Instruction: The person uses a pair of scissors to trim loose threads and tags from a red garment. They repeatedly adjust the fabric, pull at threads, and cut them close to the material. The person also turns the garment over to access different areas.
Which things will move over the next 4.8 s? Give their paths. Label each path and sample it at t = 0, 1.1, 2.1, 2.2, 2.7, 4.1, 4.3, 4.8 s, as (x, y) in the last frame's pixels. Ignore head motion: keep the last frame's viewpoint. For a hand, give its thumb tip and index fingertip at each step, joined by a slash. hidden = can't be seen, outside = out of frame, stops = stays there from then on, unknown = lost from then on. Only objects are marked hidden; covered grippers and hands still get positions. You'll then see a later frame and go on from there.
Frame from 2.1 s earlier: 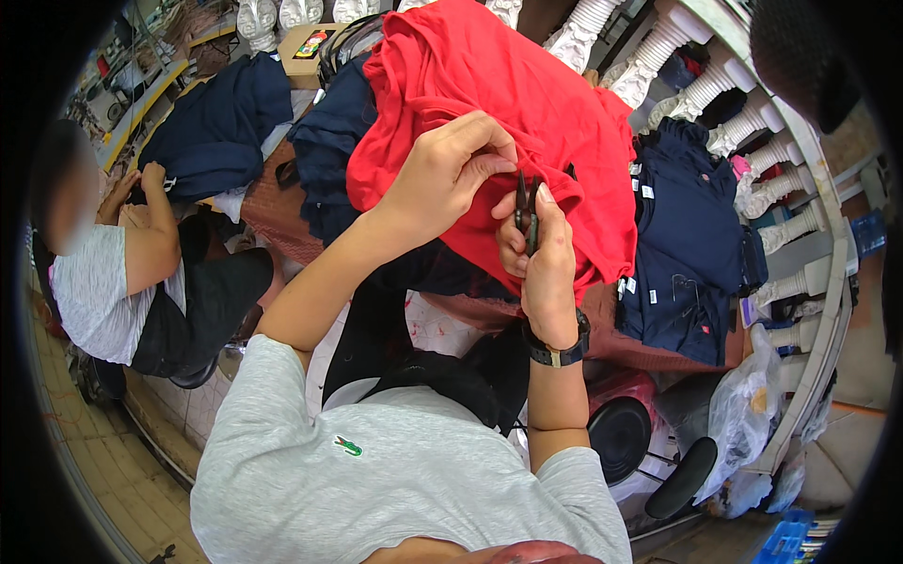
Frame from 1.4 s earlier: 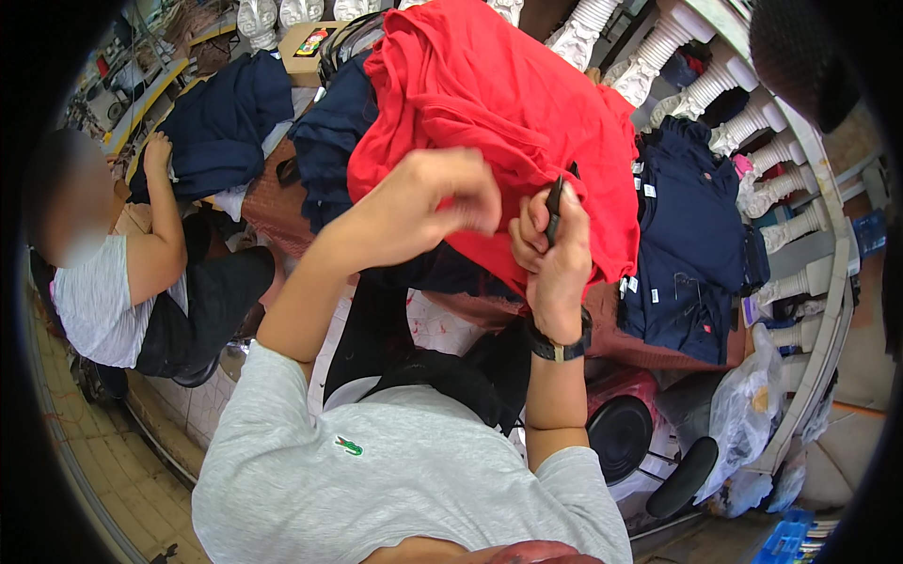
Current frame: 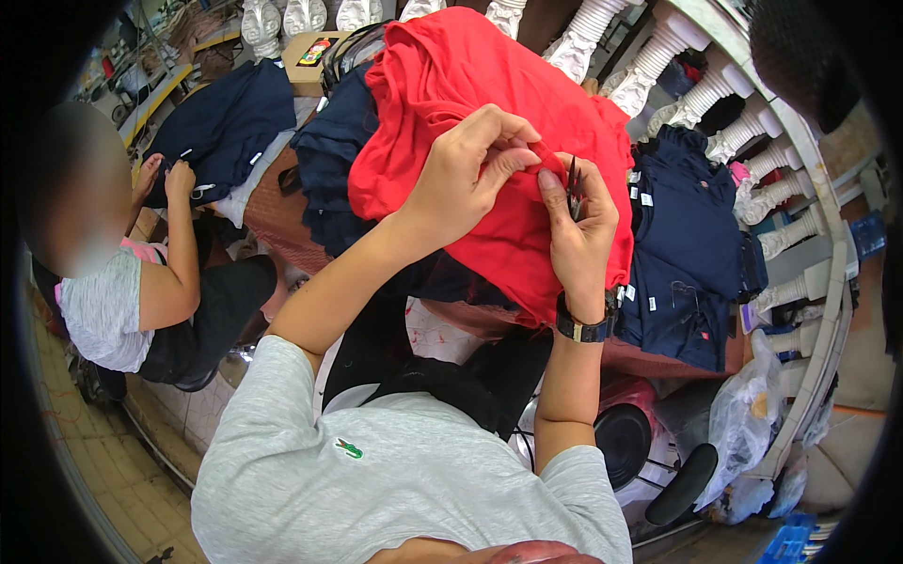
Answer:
red T-shirt: (519, 155) (521, 143) (497, 172) (495, 176) (488, 172) (506, 121) (516, 170) (519, 188)
black thread snips: (573, 190) (567, 199) (627, 207) (642, 250) (552, 273) (743, 58) (689, 131) (616, 165)
left hand: (527, 152)/(523, 151) (523, 158)/(521, 159) outside (294, 14)/outside (351, 106)/(353, 90) outside (473, 145)/(517, 91) (526, 172)/(530, 152)
right hand: (540, 178)/(545, 163) (547, 183)/(559, 173) (617, 213)/(617, 225) (618, 225)/(612, 234) (524, 272)/(527, 248) (705, 30)/(699, 19) (658, 140)/(657, 124) (582, 143)/(570, 170)

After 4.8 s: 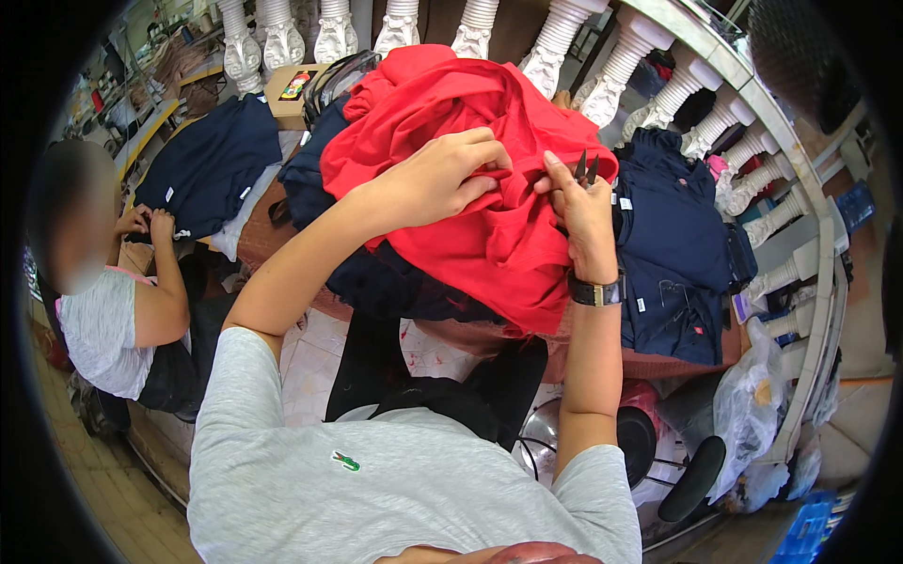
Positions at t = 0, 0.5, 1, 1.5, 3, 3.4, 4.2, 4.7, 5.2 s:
red T-shirt: (494, 204) (498, 205) (495, 197) (497, 198) (494, 167) (489, 167) (478, 161) stops
black thread snips: (586, 173) (607, 201) (600, 206) (600, 213) (524, 253) (525, 236) (505, 216) (506, 217) (595, 228)
left hand: (498, 189)/(501, 170) (554, 169)/(529, 106) (542, 144)/(543, 120) (529, 170)/(511, 146) (506, 209)/(500, 207) (499, 216)/(497, 213) (485, 211)/(484, 206) (487, 213)/(486, 213) (555, 220)/(549, 190)
right hand: (551, 156)/(542, 183) (591, 168)/(592, 192) (604, 171)/(603, 197) (608, 179)/(598, 192) (538, 227)/(501, 249) (539, 203)/(507, 239) (513, 203)/(495, 242) (509, 199)/(504, 248) (598, 192)/(588, 208)

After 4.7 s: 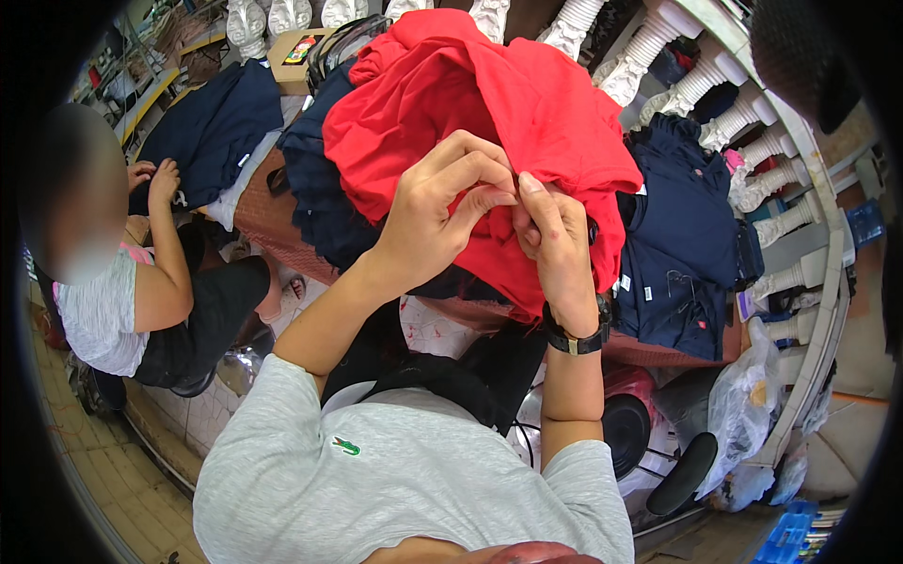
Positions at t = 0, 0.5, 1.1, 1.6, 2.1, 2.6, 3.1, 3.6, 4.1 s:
red T-shirt: (494, 134) (489, 128) (506, 145) (503, 134) (501, 135) (503, 133) (500, 129) (509, 142) (508, 146)
black thread snips: (522, 196) (616, 216) (616, 215) (612, 218) (594, 226) (589, 247) (551, 234) (609, 219) (594, 208)
left hand: (502, 191)/(502, 191) (577, 204)/(573, 172) (542, 143)/(532, 140) (560, 172)/(559, 158) (565, 217)/(523, 193) (541, 184)/(533, 181) (536, 191)/(533, 189) (561, 140)/(554, 134) (547, 151)/(540, 141)
right hand: (528, 178)/(517, 230) (623, 178)/(610, 193) (622, 179)/(614, 184) (613, 180)/(604, 196) (612, 184)/(605, 194) (613, 206)/(568, 227) (556, 189)/(533, 236) (563, 189)/(587, 162) (556, 184)/(564, 166)

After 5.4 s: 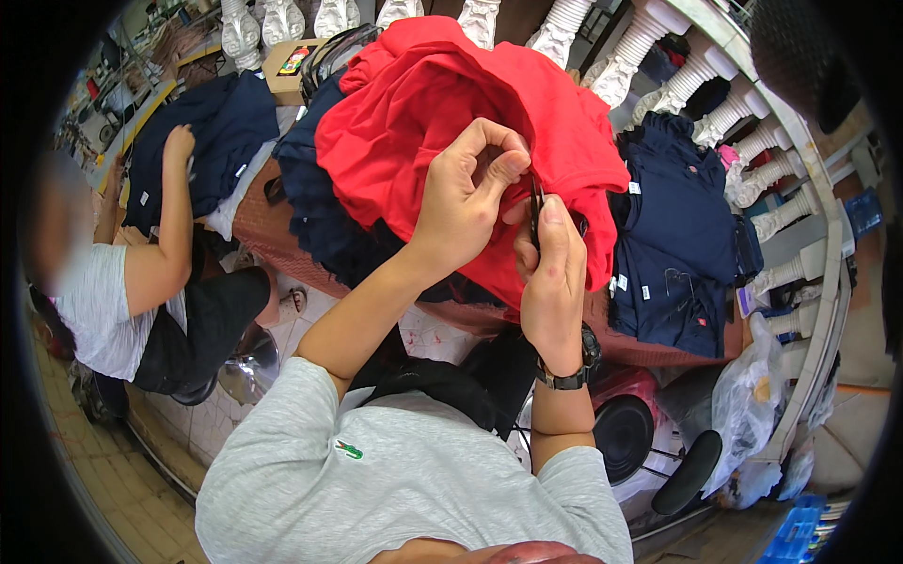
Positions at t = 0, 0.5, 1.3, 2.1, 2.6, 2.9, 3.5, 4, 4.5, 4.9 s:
red T-shirt: (494, 134) (493, 127) (488, 142) (480, 140) (474, 139) (472, 137) (482, 152) (489, 169) (488, 144) (484, 155)
black thread snips: (536, 211) (530, 191) (606, 210) (594, 226) (511, 201) (530, 219) (572, 258) (607, 160) (593, 172) (581, 183)
left hand: (527, 153)/(520, 158) (520, 159)/(511, 164) (531, 206)/(534, 181) (496, 173)/(493, 165) (496, 179)/(489, 180) (500, 182)/(497, 183) (490, 243)/(465, 219) (498, 124)/(502, 118) (529, 149)/(521, 132) (522, 141)/(518, 141)
right hand: (549, 203)/(514, 225) (535, 184)/(512, 213) (569, 187)/(572, 163) (557, 191)/(549, 177) (518, 192)/(494, 222) (516, 186)/(496, 219) (580, 221)/(556, 238) (575, 143)/(561, 147) (565, 146)/(548, 142) (553, 159)/(546, 161)

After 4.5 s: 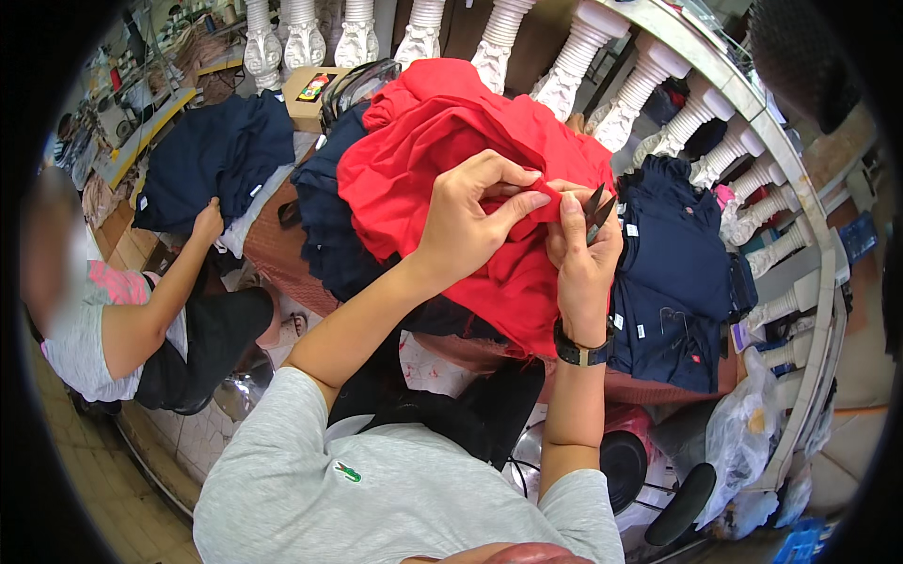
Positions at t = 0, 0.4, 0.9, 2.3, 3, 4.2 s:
red T-shirt: (501, 190) (497, 200) (507, 204) (507, 205) (485, 218) (463, 186)
black thread snips: (594, 219) (583, 229) (595, 226) (593, 255) (612, 197) (583, 215)
left hand: (537, 196)/(531, 180) (532, 189)/(528, 188) (505, 185)/(502, 203) (457, 189)/(478, 147) (583, 202)/(594, 183) (459, 199)/(444, 171)
right hand: (570, 194)/(555, 190) (559, 206)/(552, 207) (574, 206)/(562, 204) (547, 233)/(570, 220) (592, 189)/(602, 187) (557, 194)/(558, 180)

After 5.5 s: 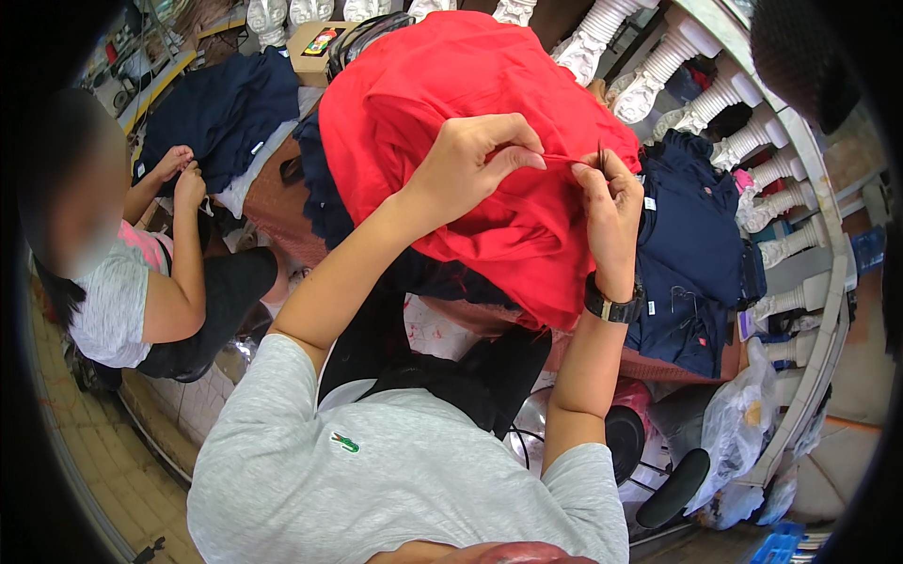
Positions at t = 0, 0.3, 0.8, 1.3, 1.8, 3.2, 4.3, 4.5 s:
black thread snips: (602, 168) (601, 166) (597, 193) (597, 199) (559, 220) (548, 220) (506, 247) (492, 225)
left hand: (534, 157)/(531, 145) (528, 139)/(525, 136) (546, 173)/(541, 158) (495, 126)/(497, 137) (491, 184)/(495, 152) (487, 189)/(490, 183) (473, 203)/(467, 204) (473, 207)/(467, 206)
right hand: (578, 166)/(578, 178) (583, 164)/(577, 179) (570, 172)/(571, 176) (570, 179)/(570, 180) (529, 191)/(541, 170) (522, 198)/(510, 210) (517, 216)/(491, 250) (504, 206)/(483, 249)

